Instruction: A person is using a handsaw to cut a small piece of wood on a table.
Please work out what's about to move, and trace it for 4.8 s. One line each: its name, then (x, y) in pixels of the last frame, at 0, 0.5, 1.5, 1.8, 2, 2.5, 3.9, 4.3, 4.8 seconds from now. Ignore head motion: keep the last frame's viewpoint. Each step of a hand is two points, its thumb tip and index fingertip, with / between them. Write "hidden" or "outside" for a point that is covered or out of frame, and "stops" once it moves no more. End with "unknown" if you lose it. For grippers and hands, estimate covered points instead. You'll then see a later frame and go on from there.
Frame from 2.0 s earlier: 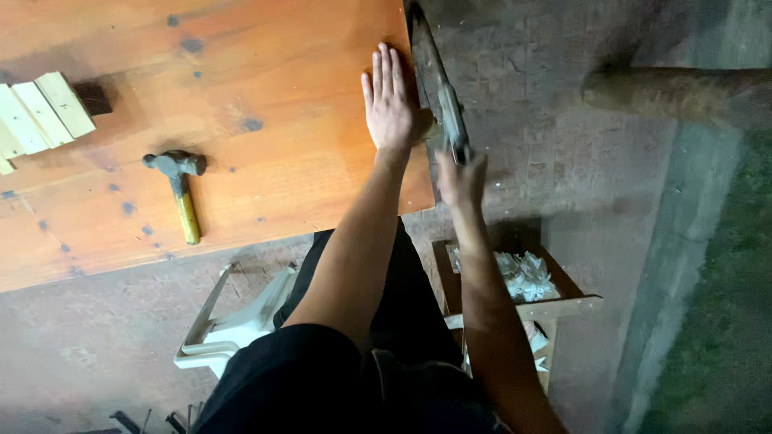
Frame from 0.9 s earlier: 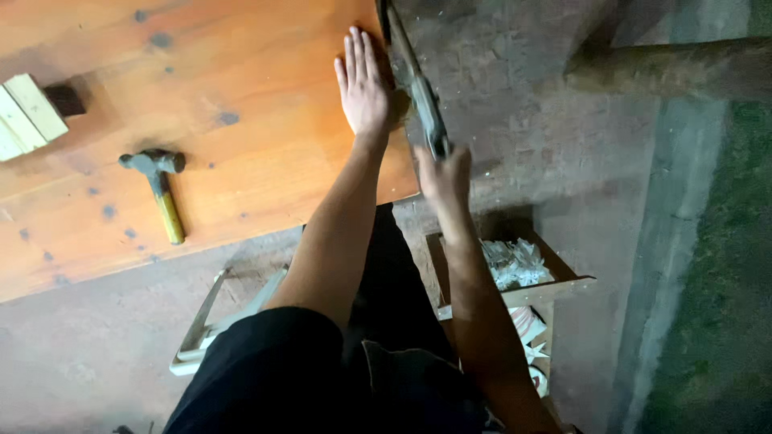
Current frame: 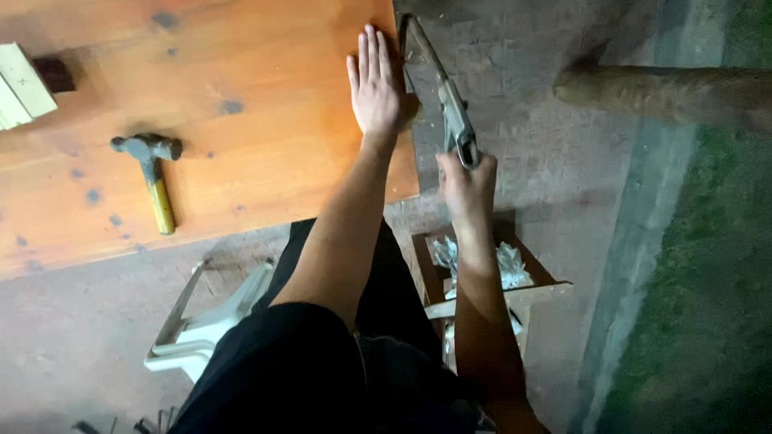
gray metal hacksaw: (445, 92) (429, 60) (436, 87) (434, 72) (447, 102) (429, 66) (428, 59) (443, 98) (439, 85)
left hand: (404, 92)/(377, 32) (389, 74)/(380, 33) (402, 96)/(377, 32) (403, 92)/(376, 33) (393, 80)/(375, 29) (389, 82)/(374, 31) (401, 86)/(374, 30) (382, 75)/(373, 29) (397, 85)/(375, 29)
right hand: (440, 156)/(447, 178) (417, 116)/(435, 131) (423, 151)/(432, 172) (424, 128)/(430, 147) (439, 173)/(438, 180) (421, 124)/(431, 144) (422, 108)/(429, 122) (439, 167)/(441, 183) (432, 149)/(440, 169)

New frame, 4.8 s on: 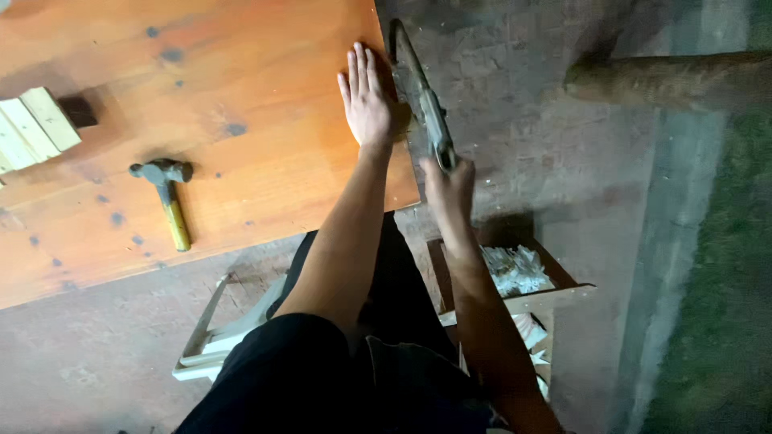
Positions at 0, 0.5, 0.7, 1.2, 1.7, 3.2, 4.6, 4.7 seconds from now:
gray metal hacksaw: (426, 99) (429, 108) (429, 112) (459, 128) (436, 116) (418, 99) (430, 101) (433, 101)
right hand: (424, 161)/(432, 180) (434, 170)/(439, 189) (430, 180)/(435, 198) (470, 174)/(479, 196) (433, 180)/(434, 191) (417, 157)/(428, 172) (424, 143)/(434, 165) (429, 141)/(441, 169)

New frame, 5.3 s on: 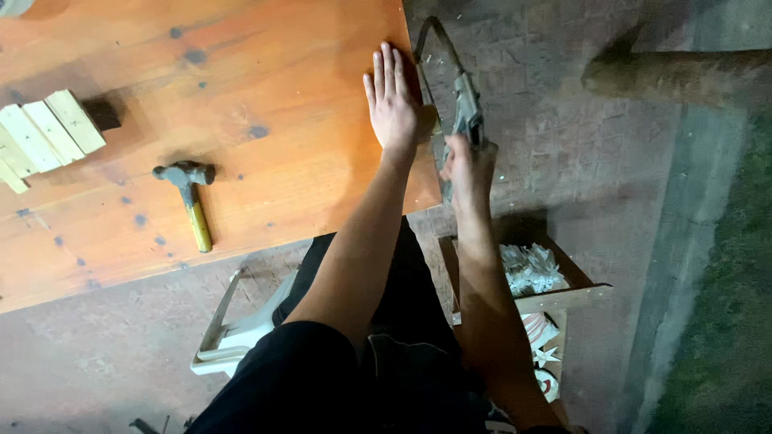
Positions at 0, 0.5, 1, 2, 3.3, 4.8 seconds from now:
gray metal hacksaw: (456, 96) (449, 110) (481, 126) (440, 94) (458, 120) (452, 99)
left hand: (416, 101)/(394, 50) (414, 101)/(395, 50) (413, 93)/(389, 47) (400, 91)/(393, 51) (409, 98)/(394, 51) (412, 125)/(418, 106)
right hand: (448, 138)/(457, 158) (442, 172)/(450, 190) (491, 153)/(498, 171) (437, 156)/(450, 172) (456, 187)/(459, 209) (449, 163)/(453, 180)

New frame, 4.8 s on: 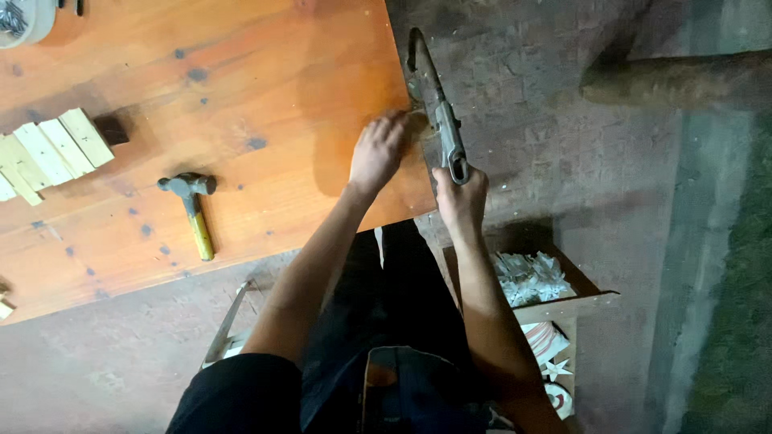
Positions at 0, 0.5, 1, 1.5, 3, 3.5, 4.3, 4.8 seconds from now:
gray metal hacksaw: (439, 108) (440, 108) (443, 109) (449, 117) (443, 78) (468, 76) (451, 136) (440, 103)
left hand: (405, 135)/(410, 117) (411, 141)/(419, 131) (412, 142)/(406, 137) (409, 142)/(408, 135) (400, 143)/(417, 132) (401, 138)/(414, 125) (403, 134)/(414, 119) (403, 138)/(417, 119)
right hand: (439, 169)/(443, 186) (439, 172)/(442, 190) (441, 174)/(445, 189) (443, 181)/(448, 200) (423, 46)/(433, 73) (448, 83)/(458, 109) (443, 201)/(457, 225) (433, 157)/(441, 165)

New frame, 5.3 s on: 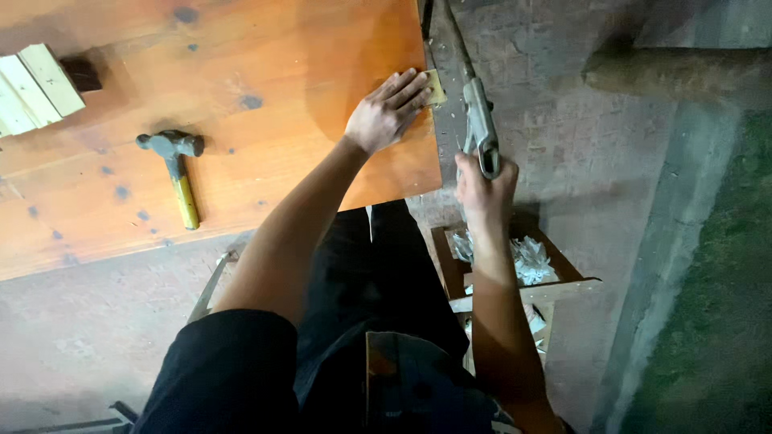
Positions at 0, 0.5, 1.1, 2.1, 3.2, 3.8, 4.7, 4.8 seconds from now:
gray metal hacksaw: (470, 89) (448, 62) (454, 48) (464, 85) (482, 94) (458, 61) (450, 56) (454, 68)
right hand: (461, 156)/(466, 178) (438, 125)/(450, 130) (447, 105)/(456, 122) (455, 153)/(460, 177) (472, 160)/(480, 189) (449, 116)/(466, 134) (438, 114)/(448, 136) (442, 126)/(449, 150)

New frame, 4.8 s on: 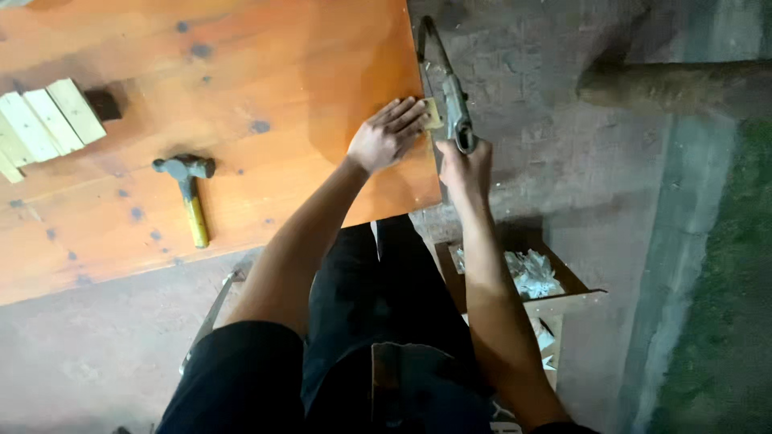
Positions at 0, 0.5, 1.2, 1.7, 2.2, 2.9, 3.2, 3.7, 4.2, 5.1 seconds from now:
gray metal hacksaw: (448, 87) (479, 121) (469, 123) (459, 105) (461, 102) (450, 84) (461, 110) (456, 107) (455, 100) (465, 118)
left hand: (423, 131)/(428, 117) (422, 130)/(428, 115) (423, 128)/(428, 114) (422, 130)/(427, 117) (422, 128)/(429, 115) (422, 129)/(427, 115) (426, 133)/(430, 119) (423, 136)/(430, 120) (431, 115)/(428, 113) (416, 75)/(395, 44)
right hand: (439, 141)/(446, 163) (477, 180)/(485, 211) (463, 194)/(476, 221) (452, 162)/(476, 172) (458, 160)/(465, 182) (446, 142)/(452, 158) (451, 172)/(459, 194) (448, 169)/(470, 173) (453, 162)/(461, 185) (465, 189)/(474, 214)

